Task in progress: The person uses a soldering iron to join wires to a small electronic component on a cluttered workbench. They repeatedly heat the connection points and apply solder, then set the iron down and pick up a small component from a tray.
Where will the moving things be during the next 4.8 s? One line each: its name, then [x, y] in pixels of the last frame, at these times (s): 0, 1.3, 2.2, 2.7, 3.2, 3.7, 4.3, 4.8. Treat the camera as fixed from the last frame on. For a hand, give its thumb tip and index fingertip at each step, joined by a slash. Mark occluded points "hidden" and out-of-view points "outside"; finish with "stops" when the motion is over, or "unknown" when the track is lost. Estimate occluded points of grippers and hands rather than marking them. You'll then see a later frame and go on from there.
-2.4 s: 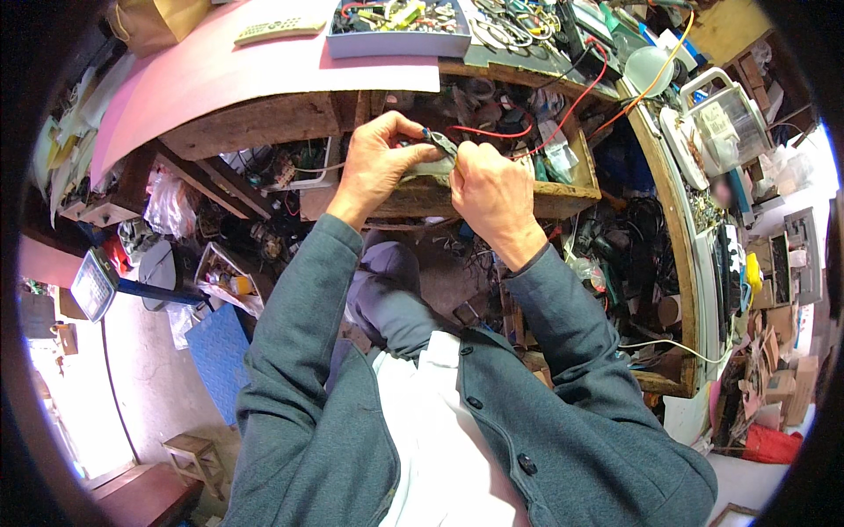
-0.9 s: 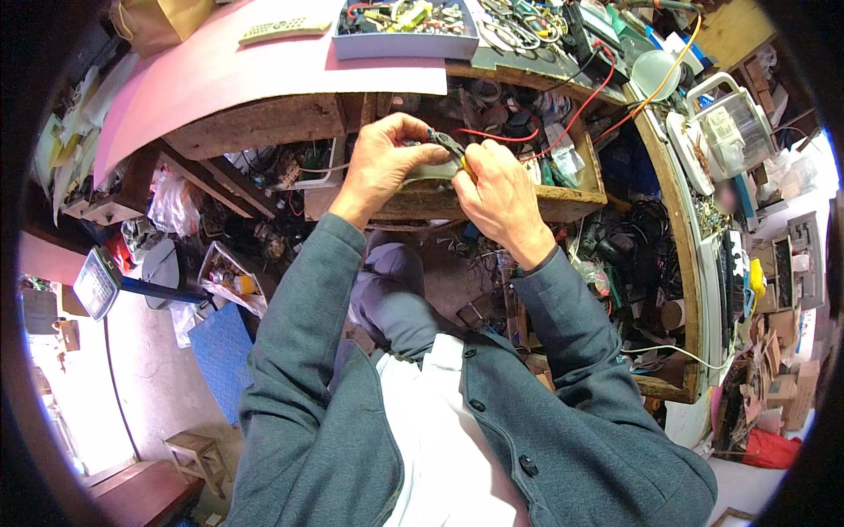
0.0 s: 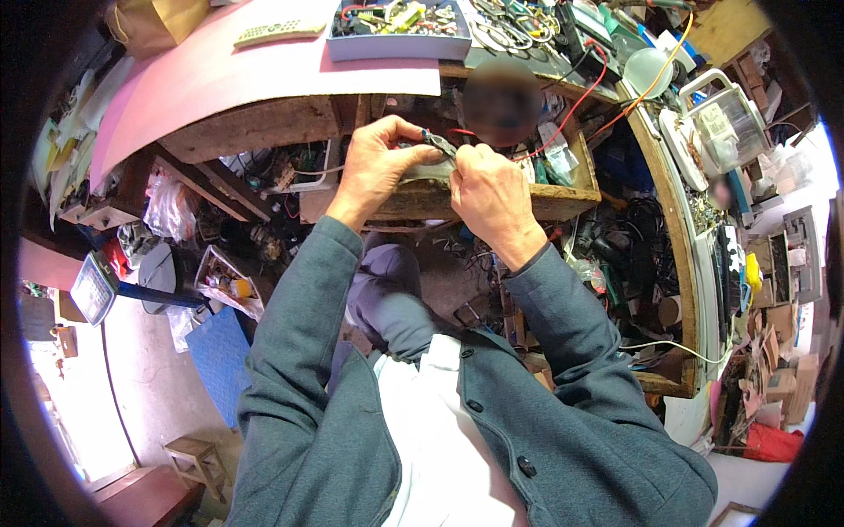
yellow-handled cutting pliers: [444, 146] [444, 147] [452, 145] [477, 131] [456, 148] [455, 143] [469, 137] [459, 146]
left hand: [433, 152]/[427, 140] [431, 153]/[424, 142] [429, 144]/[435, 131] [429, 138]/[437, 130] [430, 141]/[435, 132] [432, 142]/[439, 134] [428, 137]/[439, 131] [425, 132]/[440, 131]
right hand: [457, 168]/[467, 170] [462, 165]/[469, 166] [463, 163]/[473, 163] [481, 145]/[491, 151] [463, 166]/[476, 164] [467, 160]/[476, 158] [478, 149]/[491, 149] [466, 165]/[477, 162]

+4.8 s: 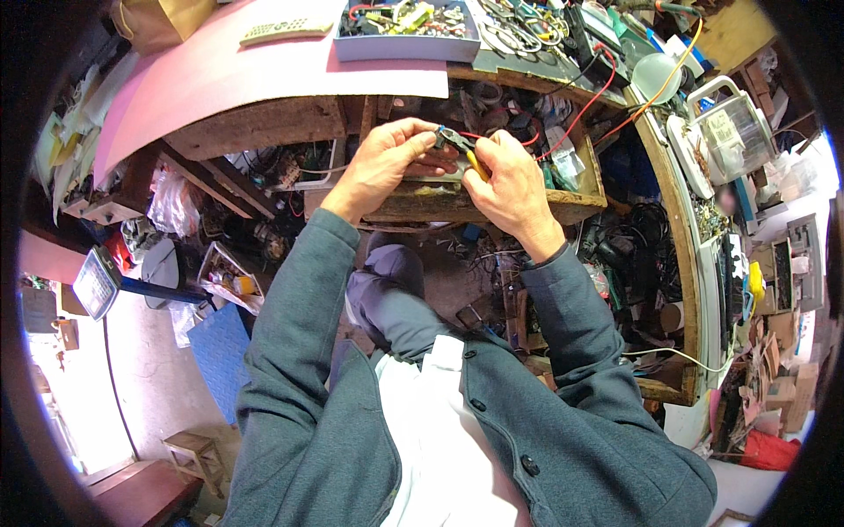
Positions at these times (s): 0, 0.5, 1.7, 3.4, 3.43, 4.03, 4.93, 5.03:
yellow-handled cutting pliers: [466, 149] [458, 144] [457, 146] [470, 161] [470, 161] [466, 158] [474, 210] [487, 211]
left hand: [432, 134]/[447, 133] [427, 130]/[445, 137] [430, 133]/[446, 143] [444, 152]/[445, 137] [444, 153]/[445, 138] [447, 164]/[435, 148] [446, 158]/[439, 140] [446, 158]/[441, 141]
right hand: [472, 168]/[483, 165] [479, 167]/[484, 160] [481, 159]/[489, 163] [476, 178]/[488, 181] [476, 177]/[489, 181] [475, 172]/[485, 174] [484, 222]/[495, 221] [496, 225]/[508, 219]

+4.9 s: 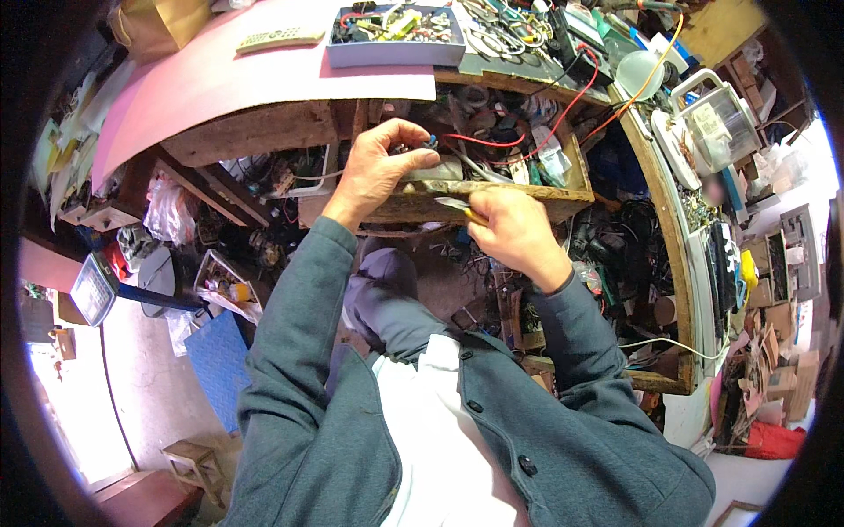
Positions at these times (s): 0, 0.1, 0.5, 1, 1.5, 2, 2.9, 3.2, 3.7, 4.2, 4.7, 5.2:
yellow-handled cutting pliers: [463, 208] [476, 209] [470, 169] [460, 159] [454, 159] [452, 159] [457, 154] [454, 155] stops
right hand: [473, 219]/[484, 218] [484, 221]/[496, 216] [480, 188]/[494, 184] [479, 183]/[488, 177] [474, 182]/[482, 177] [475, 172]/[479, 172] [469, 170]/[481, 170] [466, 170]/[480, 168] stops

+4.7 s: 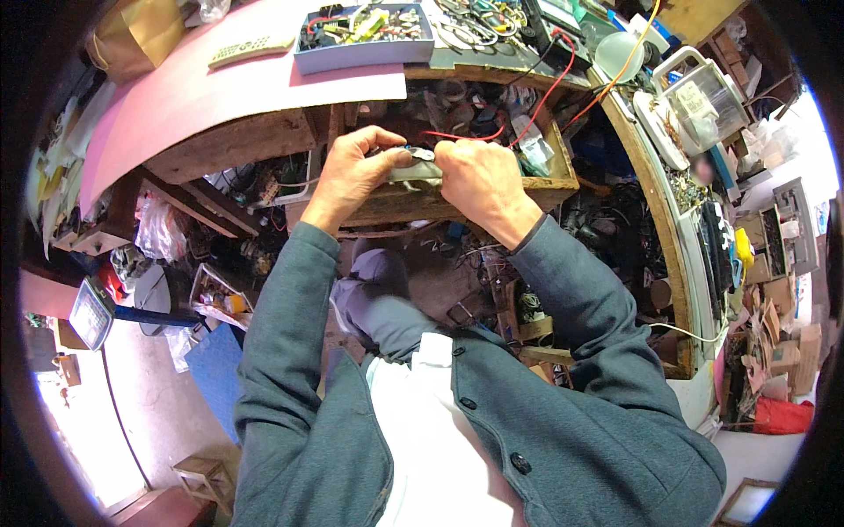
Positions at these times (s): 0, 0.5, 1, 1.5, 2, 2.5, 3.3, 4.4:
left hand: [405, 154]/[405, 145] [401, 151]/[404, 142] [401, 150]/[404, 143] [400, 144]/[406, 139] [401, 148]/[407, 142] [399, 138]/[410, 142] [395, 141]/[405, 134] [390, 136]/[395, 125]

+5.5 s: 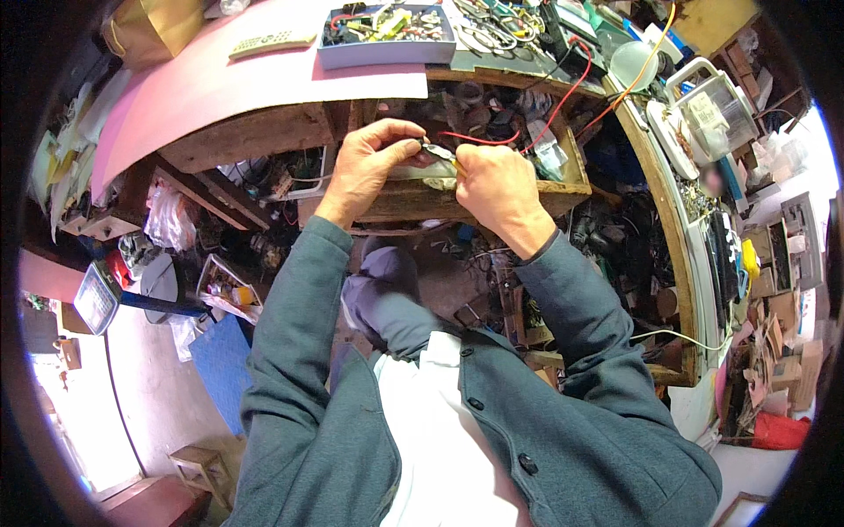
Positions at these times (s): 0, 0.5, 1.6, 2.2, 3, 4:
yellow-handled cutting pliers: [443, 155] [445, 156] [439, 140] [439, 144] [464, 147] [489, 114]
small black and blue electronic component: [423, 145] [419, 143] [412, 132] [417, 137] [419, 137] [412, 133]
left hand: [417, 146]/[423, 136] [413, 143]/[421, 134] [414, 137]/[418, 127] [414, 140]/[419, 130] [409, 132]/[416, 125] [404, 131]/[409, 124]
right hand: [461, 171]/[467, 172] [462, 173]/[470, 171] [459, 153]/[464, 153] [460, 164]/[467, 159] [476, 156]/[489, 156] [484, 131]/[497, 138]

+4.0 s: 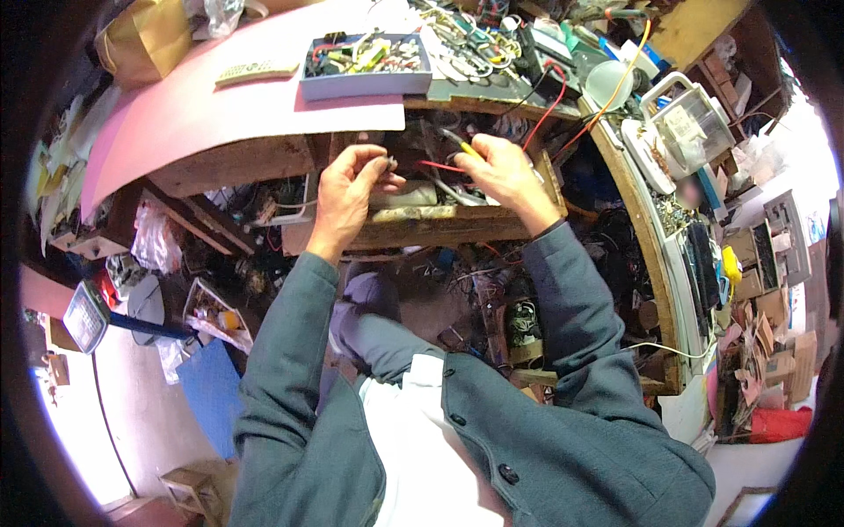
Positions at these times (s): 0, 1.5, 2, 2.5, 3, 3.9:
yellow-handled cutting pliers: [463, 145] [412, 213] stops
red multimeter test probe: [444, 167] hidden hidden hidden hidden [425, 153]
black multimeter test probe: hidden hidden hidden hidden [442, 163] [430, 129]
left hand: [383, 161]/[387, 154] [392, 164]/[390, 154] [400, 179]/[392, 159] [398, 186]/[398, 161] [396, 175]/[394, 155] [388, 162]/[396, 153]
right hand: [461, 159]/[474, 166] [460, 172]/[467, 167] [444, 161]/[458, 167] [437, 163]/[453, 162] [452, 150]/[460, 161] [457, 135]/[441, 123]

